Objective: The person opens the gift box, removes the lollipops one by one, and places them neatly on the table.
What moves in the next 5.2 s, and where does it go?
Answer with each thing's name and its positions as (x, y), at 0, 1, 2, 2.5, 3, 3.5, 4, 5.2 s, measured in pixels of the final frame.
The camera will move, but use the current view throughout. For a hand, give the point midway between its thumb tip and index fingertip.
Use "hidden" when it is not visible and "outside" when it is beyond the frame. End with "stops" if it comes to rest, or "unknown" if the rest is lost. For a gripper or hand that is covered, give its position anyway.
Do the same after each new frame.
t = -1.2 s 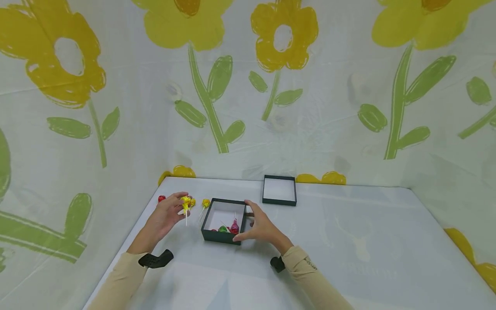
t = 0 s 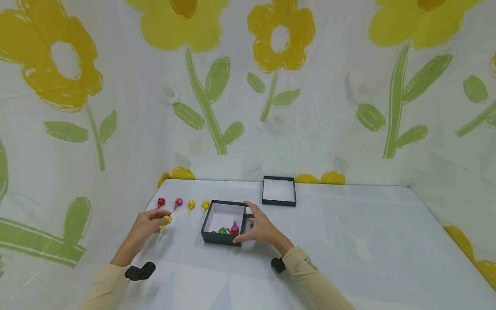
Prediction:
left hand: (167, 217) (166, 227) (166, 217) (180, 210) (196, 207) (215, 211) (230, 220) (236, 228)

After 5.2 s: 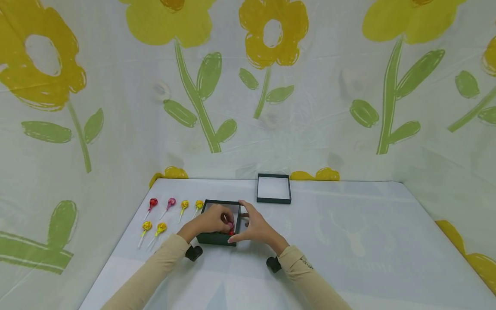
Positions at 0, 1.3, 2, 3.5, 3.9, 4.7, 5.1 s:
pink lollipop: (229, 225) (221, 205) (205, 206) (180, 217) (177, 220) (177, 226) (177, 227)
left hand: (231, 227) (220, 202) (204, 204) (179, 214) (177, 219) (177, 227) (176, 228)

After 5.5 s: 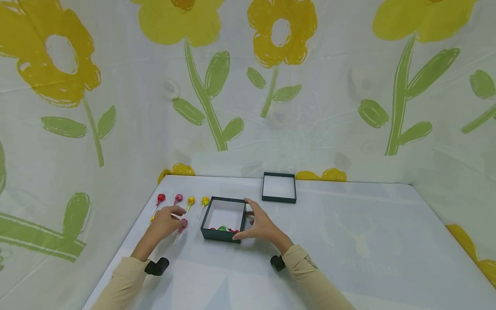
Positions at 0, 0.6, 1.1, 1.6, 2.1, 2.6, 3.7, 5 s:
red lollipop: (235, 232) (235, 232) (235, 232) (235, 232) hidden hidden (232, 229) (228, 221)
left hand: (184, 219) (194, 211) (208, 208) (225, 211) (238, 225) (235, 232) (229, 232) (228, 225)

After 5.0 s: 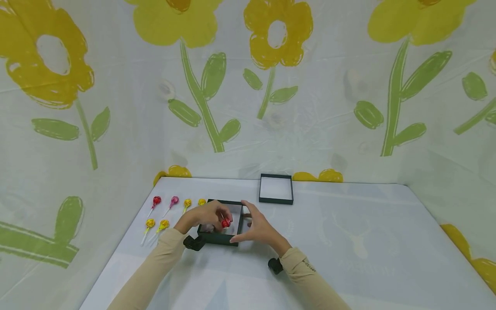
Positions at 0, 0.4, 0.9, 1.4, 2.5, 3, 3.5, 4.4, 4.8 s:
red lollipop: (225, 223) (224, 216) (225, 209) (220, 205) (203, 206) (196, 209) (193, 215) (193, 225) (194, 228)
left hand: (225, 227) (223, 219) (225, 211) (220, 204) (203, 204) (197, 207) (193, 214) (194, 226) (196, 228)

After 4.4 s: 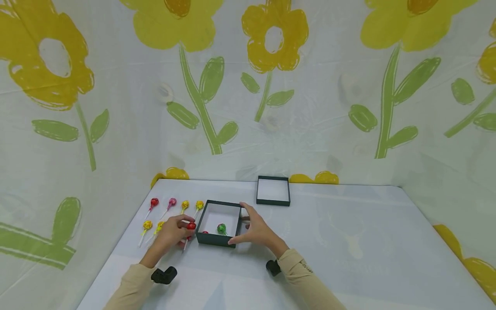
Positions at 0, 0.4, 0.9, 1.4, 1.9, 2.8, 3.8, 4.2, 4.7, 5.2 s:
green lollipop: (221, 228) (221, 228) (221, 228) (221, 228) (221, 228) (221, 228) (234, 222) (234, 217) (231, 212) (220, 208)
left hand: (191, 227) (193, 230) (191, 226) (192, 212) (206, 213) (224, 221) (234, 222) (234, 218) (230, 212) (219, 208)

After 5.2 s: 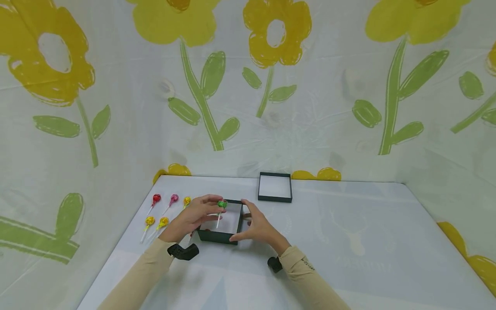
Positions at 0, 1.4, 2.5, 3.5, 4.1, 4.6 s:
green lollipop: (222, 205) (164, 230) (141, 251) stops
left hand: (220, 204) (164, 230) (137, 252) (134, 255) (134, 250) (139, 231)

